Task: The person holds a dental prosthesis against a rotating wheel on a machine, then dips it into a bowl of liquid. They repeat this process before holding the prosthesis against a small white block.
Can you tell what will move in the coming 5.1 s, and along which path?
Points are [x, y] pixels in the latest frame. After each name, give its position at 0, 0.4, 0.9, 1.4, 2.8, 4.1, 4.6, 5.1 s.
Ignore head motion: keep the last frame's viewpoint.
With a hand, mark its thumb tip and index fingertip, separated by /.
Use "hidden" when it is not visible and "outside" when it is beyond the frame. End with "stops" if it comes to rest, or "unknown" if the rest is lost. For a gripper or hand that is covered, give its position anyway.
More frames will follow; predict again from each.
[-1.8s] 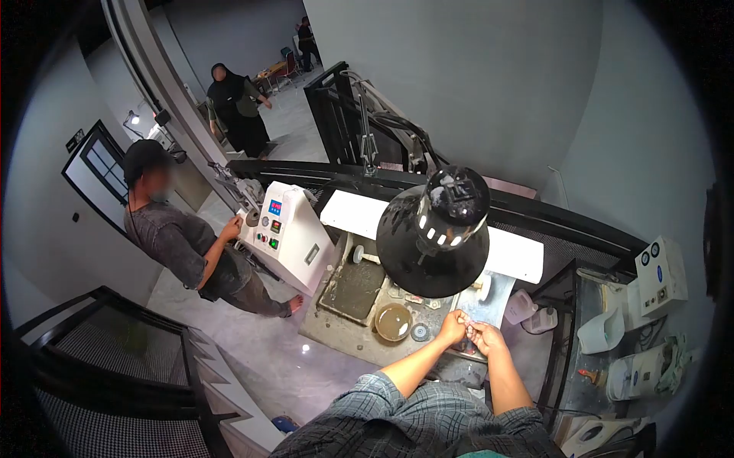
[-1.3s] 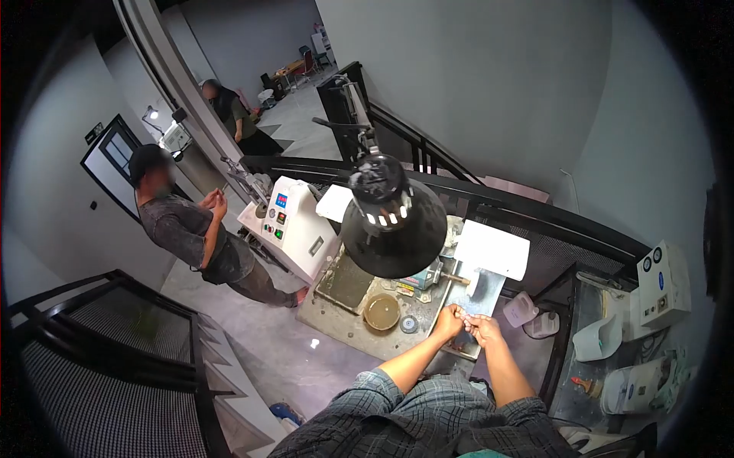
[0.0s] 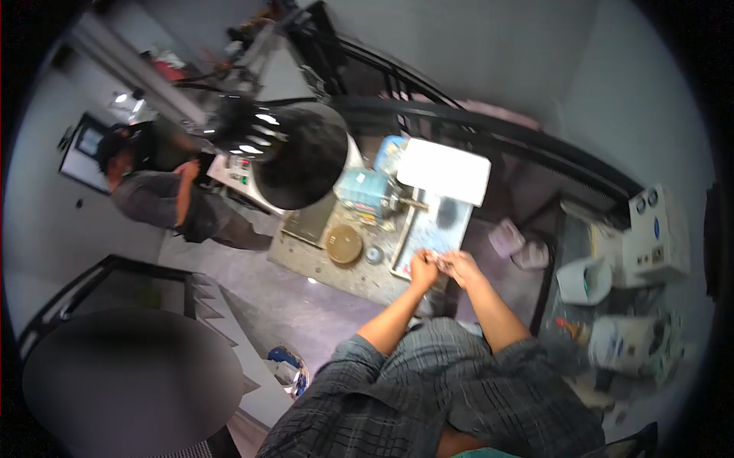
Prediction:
small pink dental prosthesis: [439, 262] [426, 238] [431, 227] stops
left hand: [430, 254]/[434, 253] [426, 235]/[427, 234] [428, 223]/[428, 223] [426, 222]/[426, 221] [429, 222]/[428, 221] [431, 224]/[431, 224] [426, 222]/[426, 222] [425, 220]/[425, 220]
right hand: [442, 253]/[440, 255] [429, 232]/[428, 232] [435, 223]/[432, 224] stops

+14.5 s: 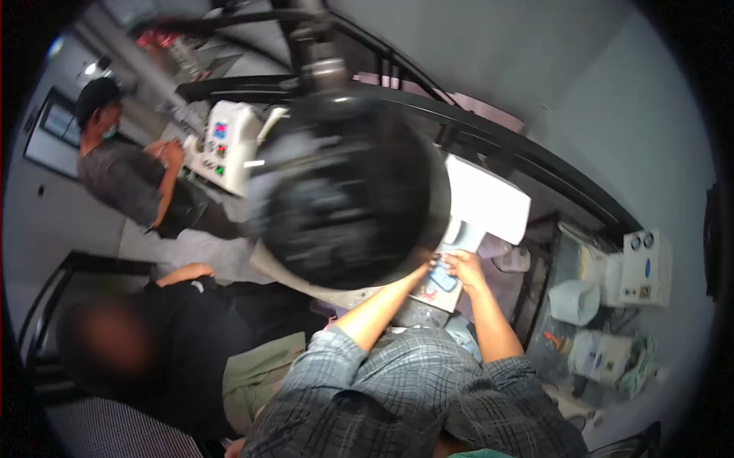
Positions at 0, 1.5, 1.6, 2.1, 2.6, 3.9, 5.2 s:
small pink dental prosthesis: [440, 258] [384, 246] [386, 234] [412, 191] [429, 180] [435, 165] [363, 240]
right hand: [446, 253]/[445, 253] [400, 238]/[395, 238] [404, 224]/[398, 225] [425, 180]/[421, 181] [443, 171]/[438, 174] [442, 165]/[436, 162] [367, 241]/[364, 240]

